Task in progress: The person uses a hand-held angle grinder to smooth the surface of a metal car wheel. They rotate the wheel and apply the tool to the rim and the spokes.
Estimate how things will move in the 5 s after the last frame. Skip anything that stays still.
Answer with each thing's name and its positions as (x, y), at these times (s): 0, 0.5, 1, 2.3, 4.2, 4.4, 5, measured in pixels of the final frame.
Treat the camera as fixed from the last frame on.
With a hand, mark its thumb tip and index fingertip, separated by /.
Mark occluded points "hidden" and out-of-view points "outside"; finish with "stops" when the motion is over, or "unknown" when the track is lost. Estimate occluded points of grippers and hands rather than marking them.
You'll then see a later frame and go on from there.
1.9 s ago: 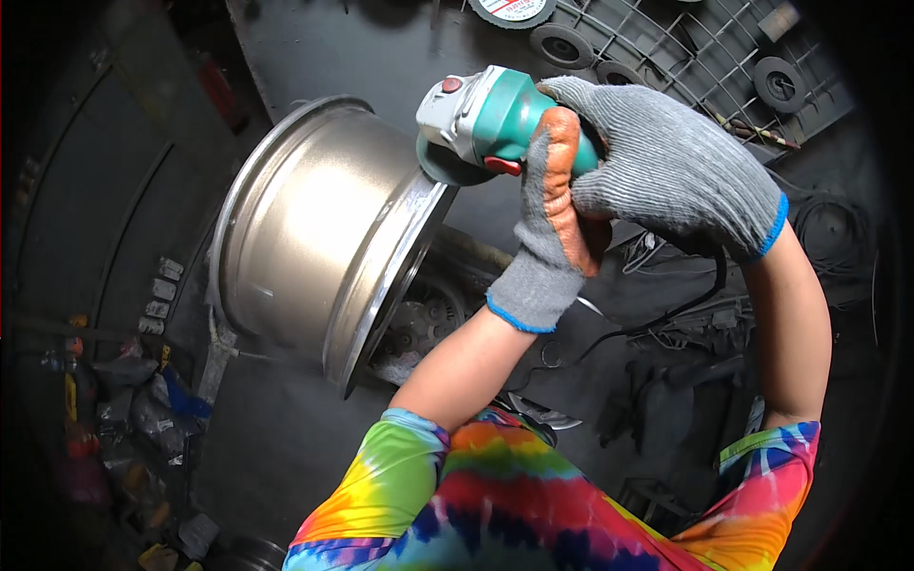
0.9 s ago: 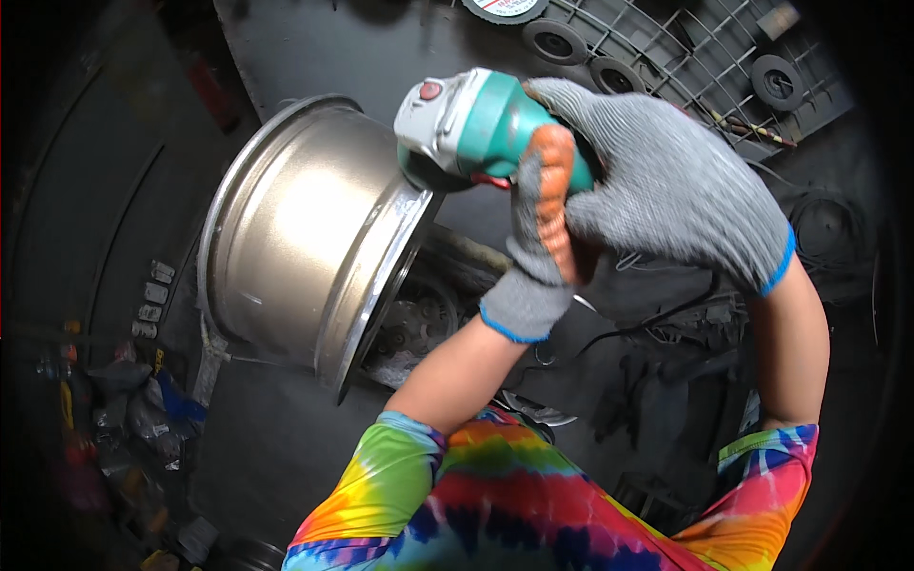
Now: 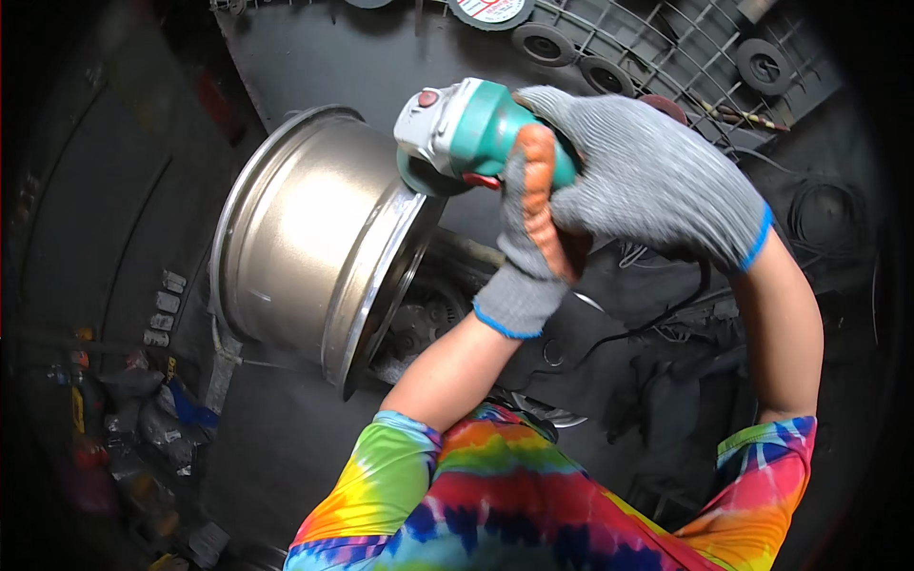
teal and silver angle grinder: (493, 134) (542, 105) (518, 226) (496, 128) (615, 331) (573, 401) (512, 461)
shiny metal car wheel: (328, 243) (328, 243) (328, 243) (328, 243) (328, 243) (300, 246) (324, 230)
left hand: (520, 153)/(549, 127) (572, 128)/(607, 100) (589, 299)/(619, 182) (574, 182)/(582, 144) (383, 423)/(365, 367) (191, 310)/(196, 315) (228, 244)/(240, 235)
right hand: (550, 189)/(544, 131) (614, 198)/(588, 86) (614, 326)/(581, 165) (565, 208)/(534, 107) (592, 362)/(595, 326) (558, 440)/(546, 404) (501, 492)/(478, 461)

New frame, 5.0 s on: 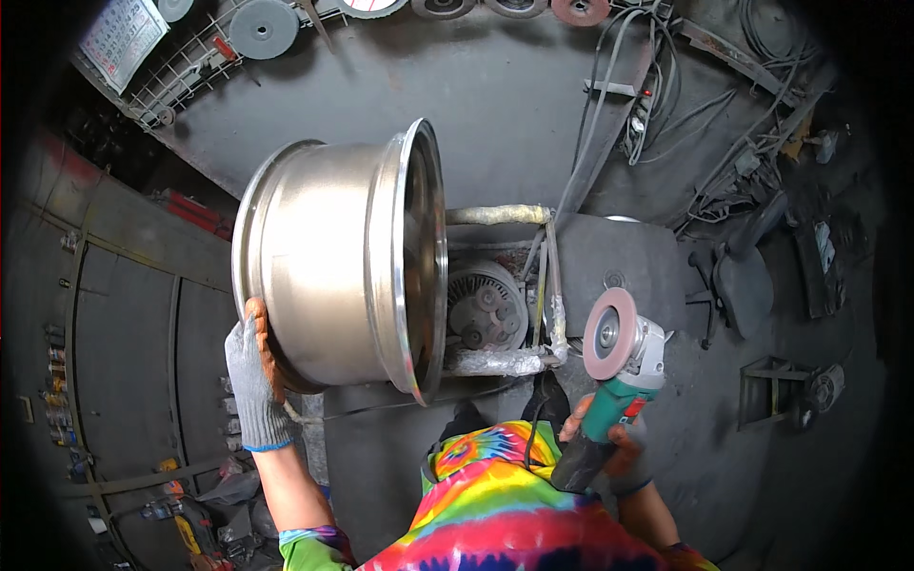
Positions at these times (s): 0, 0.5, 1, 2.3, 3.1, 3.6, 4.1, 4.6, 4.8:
teal and silver angle grinder: (618, 393) (614, 394) (609, 405) (608, 438) (605, 424) (596, 410) (600, 292) (562, 241) (564, 212)
left hand: (256, 312)/(265, 301) (253, 329)/(265, 324) (265, 369)/(269, 371) (262, 321)/(271, 317) (250, 246)/(265, 262) (275, 364)/(283, 349) (555, 438)/(510, 380) (597, 302)/(545, 300) (622, 279)/(578, 266)
right hand: (621, 430)/(586, 409) (630, 433)/(581, 409) (617, 412)/(578, 410) (615, 463)/(589, 424) (627, 449)/(578, 420) (616, 431)/(575, 399) (628, 310)/(575, 297) (574, 221)/(545, 240) (595, 241)/(549, 226)

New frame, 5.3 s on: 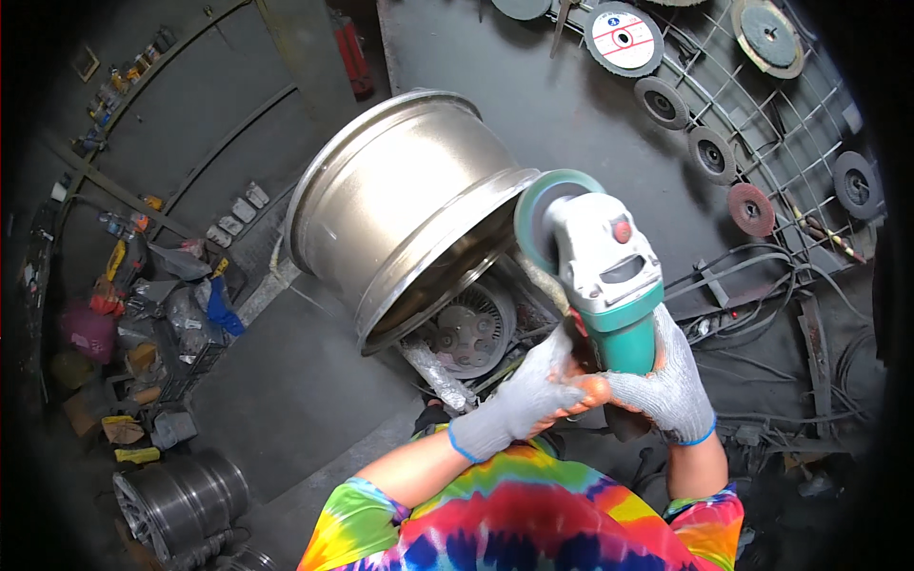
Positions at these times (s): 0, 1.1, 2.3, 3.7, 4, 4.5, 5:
teal and silver angle grinder: (614, 307) (605, 215) (611, 180) (628, 235) (556, 313) (583, 251) (576, 290)
left hand: (606, 386)/(602, 341) (621, 306)/(658, 263) (640, 231)/(657, 210) (646, 292)/(651, 259) (603, 350)/(609, 309) (608, 305)/(622, 285) (599, 348)/(612, 261)
right hand: (598, 381)/(612, 294) (615, 309)/(621, 229) (634, 273)/(634, 203) (607, 330)/(636, 232) (574, 384)/(589, 258) (593, 338)/(598, 229) (571, 357)/(592, 241)

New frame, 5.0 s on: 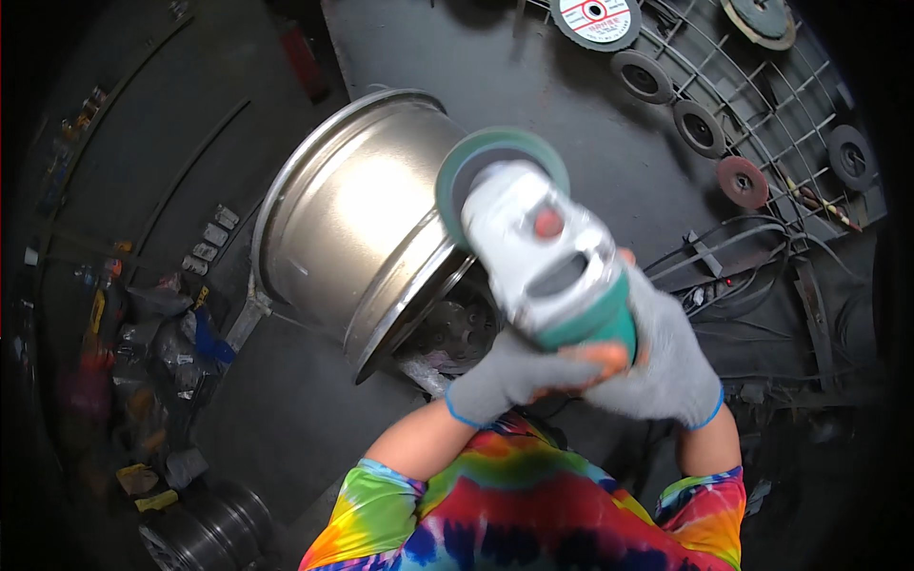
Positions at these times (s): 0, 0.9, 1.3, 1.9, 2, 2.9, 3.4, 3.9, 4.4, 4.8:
teal and silver angle grinder: (571, 303) (577, 242) (574, 283) (522, 375) (539, 360) (521, 346) (576, 251) (479, 367) (553, 276) (574, 233)
left hand: (603, 364)/(606, 262) (604, 300)/(597, 242) (602, 343)/(593, 252) (559, 437)/(549, 325) (568, 423)/(559, 318) (570, 394)/(553, 289) (600, 297)/(581, 239) (535, 415)/(517, 298) (584, 323)/(564, 259) (607, 296)/(594, 250)
right hand: (574, 375)/(584, 245) (579, 326)/(585, 219) (574, 364)/(593, 238) (514, 425)/(541, 323) (519, 417)/(553, 317) (537, 388)/(543, 286) (567, 323)/(577, 241) (519, 420)/(518, 305) (571, 345)/(575, 241) (590, 336)/(589, 235)

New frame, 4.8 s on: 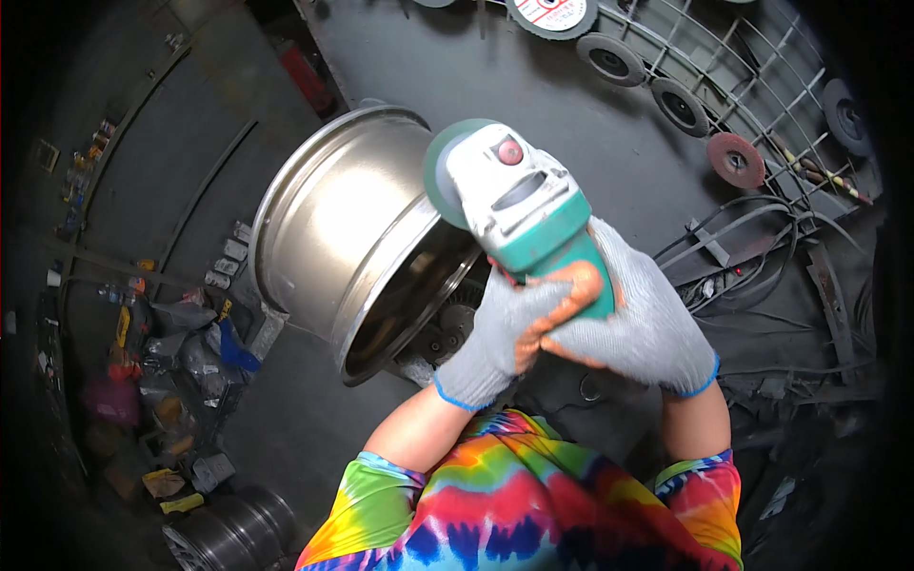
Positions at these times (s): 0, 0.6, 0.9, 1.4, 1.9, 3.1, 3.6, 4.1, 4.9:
teal and silver angle grinder: (540, 233) (474, 314) (530, 240) (497, 279) (500, 269) (468, 305) (508, 261) (524, 177) (539, 200)
left hand: (579, 297)/(571, 248) (483, 348)/(515, 286) (548, 293)/(552, 268) (544, 348)/(552, 287) (526, 350)/(556, 269) (543, 365)/(588, 320) (567, 331)/(605, 294) (534, 229)/(585, 190) (577, 271)/(590, 222)
right hand: (550, 339)/(555, 234) (511, 397)/(507, 277) (548, 346)/(551, 225) (521, 383)/(520, 248) (522, 387)/(531, 248) (490, 428)/(497, 272) (520, 388)/(531, 236) (562, 285)/(562, 187) (570, 321)/(558, 214)

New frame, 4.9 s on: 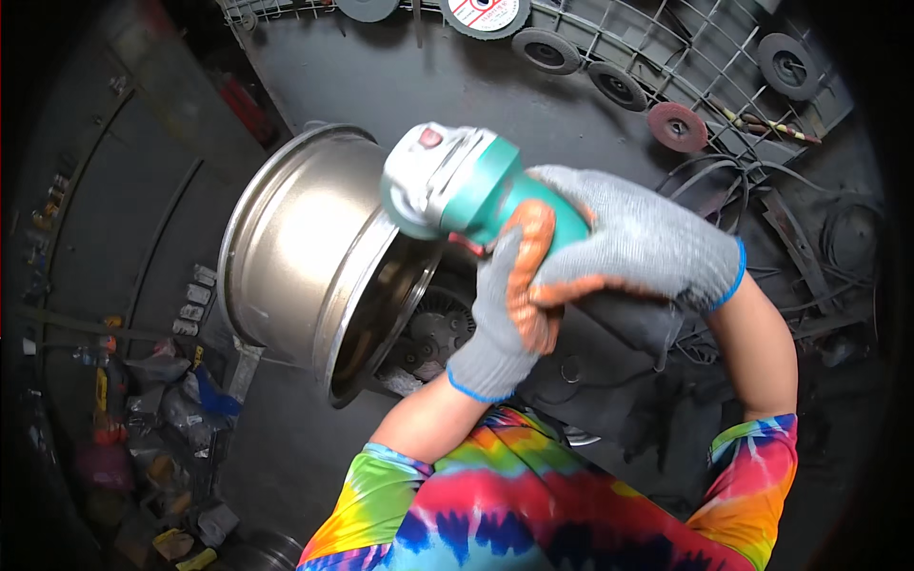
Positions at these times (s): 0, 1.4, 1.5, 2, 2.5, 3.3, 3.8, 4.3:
teal and silver angle grinder: (488, 194) (496, 177) (506, 165) (495, 184) (448, 275) (436, 270) (441, 287) (421, 241)
left hand: (535, 254)/(539, 207) (533, 222)/(529, 184) (535, 209)/(540, 175) (517, 219)/(527, 188) (504, 308)/(530, 255) (514, 312)/(532, 249) (518, 340)/(547, 277) (489, 294)/(515, 233)
right hand: (538, 300)/(508, 205) (545, 257)/(524, 203) (548, 252)/(528, 196) (543, 275)/(516, 205) (509, 378)/(488, 260) (481, 399)/(471, 264) (476, 416)/(480, 269) (462, 384)/(465, 266)

